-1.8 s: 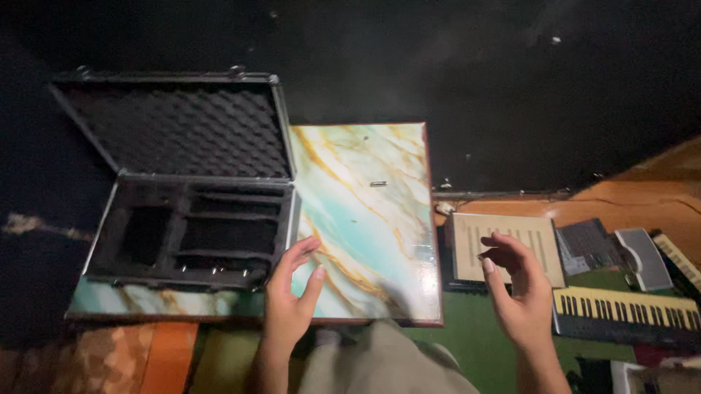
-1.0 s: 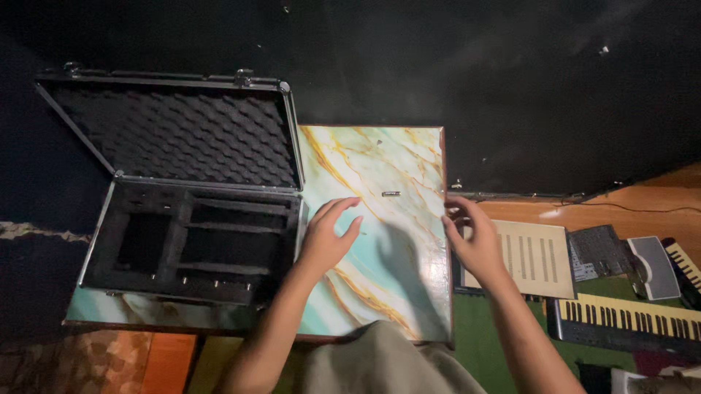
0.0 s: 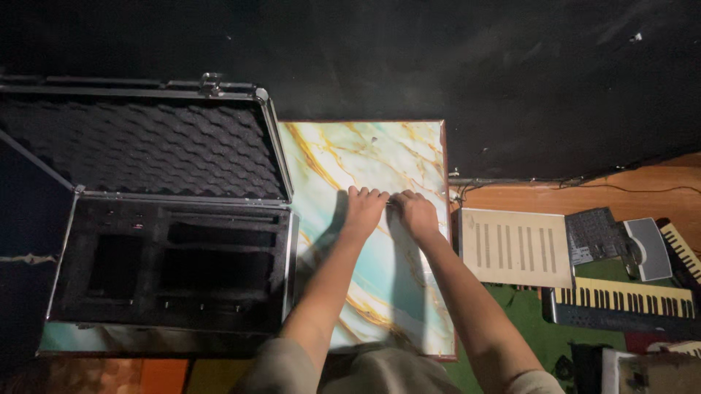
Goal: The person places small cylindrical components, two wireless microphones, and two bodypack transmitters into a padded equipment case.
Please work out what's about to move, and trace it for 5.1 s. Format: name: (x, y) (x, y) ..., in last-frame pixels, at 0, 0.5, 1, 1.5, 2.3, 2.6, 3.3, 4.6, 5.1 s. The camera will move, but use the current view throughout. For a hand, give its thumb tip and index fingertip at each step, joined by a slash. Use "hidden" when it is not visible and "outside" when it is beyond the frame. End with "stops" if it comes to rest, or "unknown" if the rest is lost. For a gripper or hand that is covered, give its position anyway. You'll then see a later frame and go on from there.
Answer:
small black cylindrical battery: (392, 199) (391, 226) (359, 288) (304, 369) outside outside outside outside (52, 240)
left hand: (378, 201)/(383, 198) (384, 229)/(382, 218) (357, 277)/(355, 263) (314, 341)/(308, 327) outside outside outside (24, 287)/(18, 272) (117, 236)/(114, 228)
right hand: (396, 208)/(393, 200) (406, 230)/(405, 215) (384, 275)/(386, 260) (344, 330)/(344, 316) outside outside outside (57, 287)/(51, 274) (142, 232)/(136, 226)

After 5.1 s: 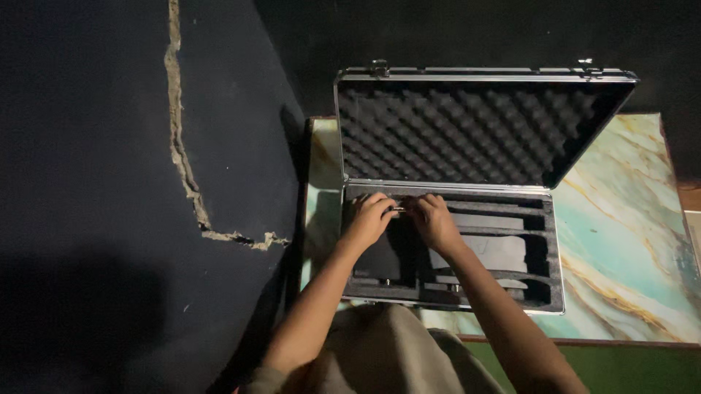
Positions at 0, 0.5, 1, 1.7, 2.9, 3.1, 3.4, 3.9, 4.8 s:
small black cylindrical battery: (399, 209) (406, 202) (403, 214) (398, 236) (398, 236) (398, 236) hidden hidden hidden
left hand: (396, 212)/(394, 204) (394, 214)/(396, 201) (397, 219)/(395, 205) (392, 211)/(388, 187) (376, 296)/(376, 241) (392, 313)/(399, 250) (447, 344)/(468, 283) outside outside
right hand: (412, 214)/(409, 206) (411, 217)/(409, 203) (410, 220)/(409, 203) (418, 218)/(426, 193) (516, 323)/(537, 284) (536, 366)/(573, 330) outside outside unknown

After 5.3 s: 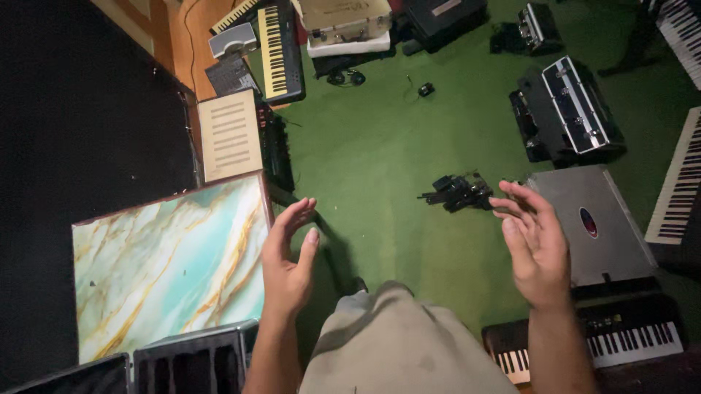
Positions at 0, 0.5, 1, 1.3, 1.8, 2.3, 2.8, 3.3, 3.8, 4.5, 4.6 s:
left hand: (316, 236)/(304, 204) (322, 167)/(316, 139) (349, 81)/(348, 57) (364, 42)/(368, 20) (412, 0)/outside (461, 23)/(486, 14) (478, 54)/(501, 45) (481, 55)/(504, 44) (480, 52)/(504, 41) (465, 105)/(478, 99) (462, 111)/(473, 107)
right hand: (508, 221)/(516, 186) (498, 158)/(510, 127) (514, 81)/(527, 55) (519, 54)/(536, 30) (512, 66)/(535, 51) (486, 117)/(510, 113) (507, 149)/(530, 145) (512, 144)/(533, 142) (510, 142)/(533, 140) (482, 178)/(497, 181) (479, 184)/(493, 187)

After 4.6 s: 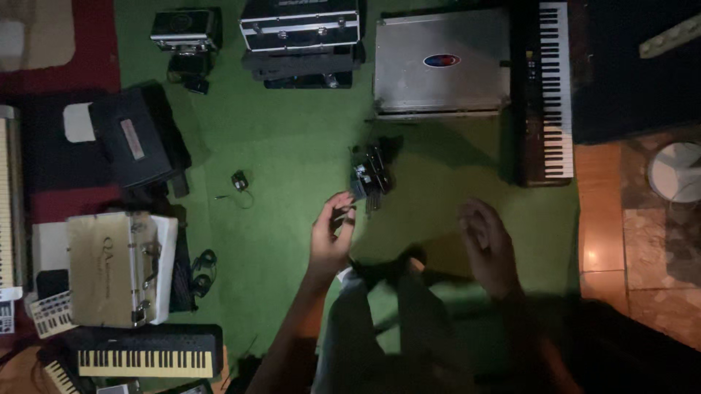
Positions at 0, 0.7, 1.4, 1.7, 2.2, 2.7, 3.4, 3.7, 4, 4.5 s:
black wireless microphone: (372, 169) (372, 169) (372, 169) (372, 169) (359, 169) (360, 164) (350, 176) (357, 186) (375, 236) (385, 350)
black wireless microphone: (381, 165) (381, 165) (381, 165) (381, 165) (366, 167) (364, 162) (360, 176) (376, 188) (409, 235) (435, 320)
left hand: (352, 213)/(347, 195) (352, 196)/(346, 186) (357, 195)/(352, 187) (361, 198)/(355, 191) (368, 194)/(357, 190) (368, 185)/(364, 186) (358, 200)/(361, 204) (364, 220)/(368, 223) (376, 246)/(383, 237) (385, 299)/(390, 281)
right hand: (464, 225)/(468, 202) (408, 193)/(414, 182) (386, 193)/(389, 182) (381, 198)/(386, 186) (374, 191)/(374, 190) (370, 184)/(370, 182) (371, 206)/(369, 201) (392, 234)/(393, 225) (408, 256)/(406, 229) (438, 281)/(424, 264)

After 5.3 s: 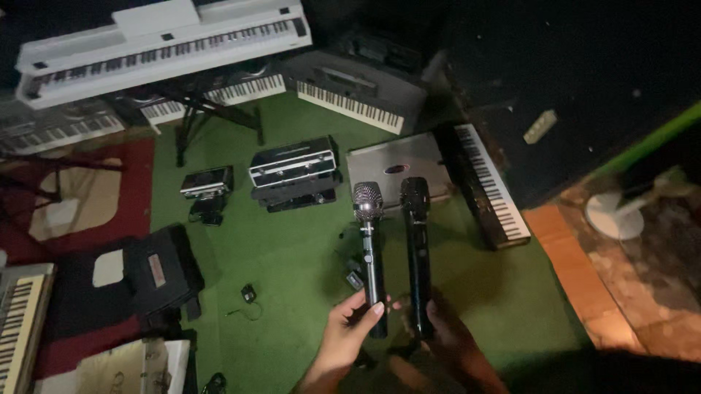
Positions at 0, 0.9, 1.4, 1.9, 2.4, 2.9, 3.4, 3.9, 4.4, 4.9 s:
black wireless microphone: (372, 259) (427, 258) (515, 269) (644, 314) outside outside outside hidden outside outside
black wireless microphone: (418, 257) (477, 283) (530, 314) (575, 366) outside outside outside outside outside outside
left hand: (380, 308)/(384, 292) (413, 309)/(414, 278) (471, 308)/(479, 293) (548, 323)/(555, 320) outside outside outside outside outside outside
right hand: (433, 304)/(410, 307) (468, 328)/(465, 315) (518, 354)/(523, 338) (562, 383)/(560, 379) outside outside outside outside outside outside

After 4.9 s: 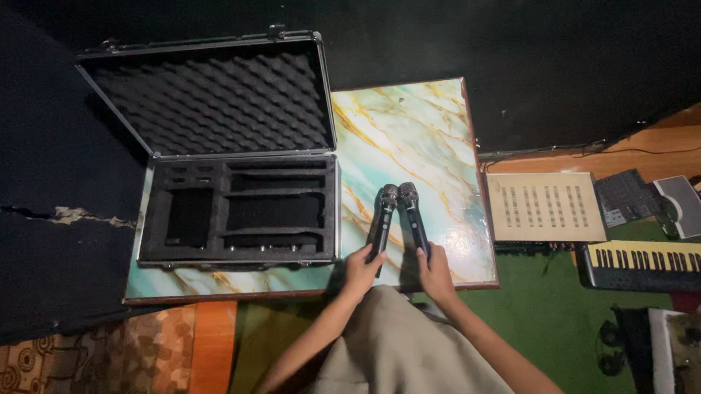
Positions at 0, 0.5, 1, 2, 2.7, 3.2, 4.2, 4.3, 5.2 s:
black wireless microphone: (382, 228) (382, 225) (381, 221) (391, 227) (369, 250) (291, 347) outside outside (180, 258)
black wireless microphone: (416, 225) (416, 223) (415, 242) stops
left hand: (385, 253)/(375, 245) (389, 255)/(374, 244) (381, 251)/(371, 243) (341, 227)/(333, 208) (312, 253)/(305, 230) (233, 386)/(223, 371) outside outside (128, 272)/(129, 256)
right hand: (421, 250)/(426, 242) (421, 251)/(429, 237) (419, 239)/(432, 220) (458, 236)/(458, 213) (435, 253)/(431, 226) (357, 317)/(344, 289) (252, 372)/(240, 344) (245, 353)/(237, 327) (239, 245)/(242, 225)

